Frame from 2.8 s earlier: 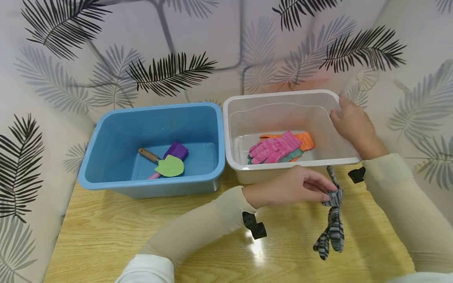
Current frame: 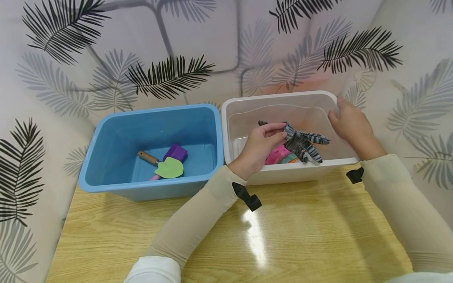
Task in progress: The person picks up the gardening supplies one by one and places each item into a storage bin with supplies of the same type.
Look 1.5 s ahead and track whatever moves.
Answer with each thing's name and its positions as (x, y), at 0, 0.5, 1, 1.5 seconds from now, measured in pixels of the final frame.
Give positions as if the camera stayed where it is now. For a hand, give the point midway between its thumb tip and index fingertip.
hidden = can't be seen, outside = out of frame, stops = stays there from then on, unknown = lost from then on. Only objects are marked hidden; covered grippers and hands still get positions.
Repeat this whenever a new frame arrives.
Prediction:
gray and black striped glove: (297, 141) (297, 142) (289, 152) (289, 152)

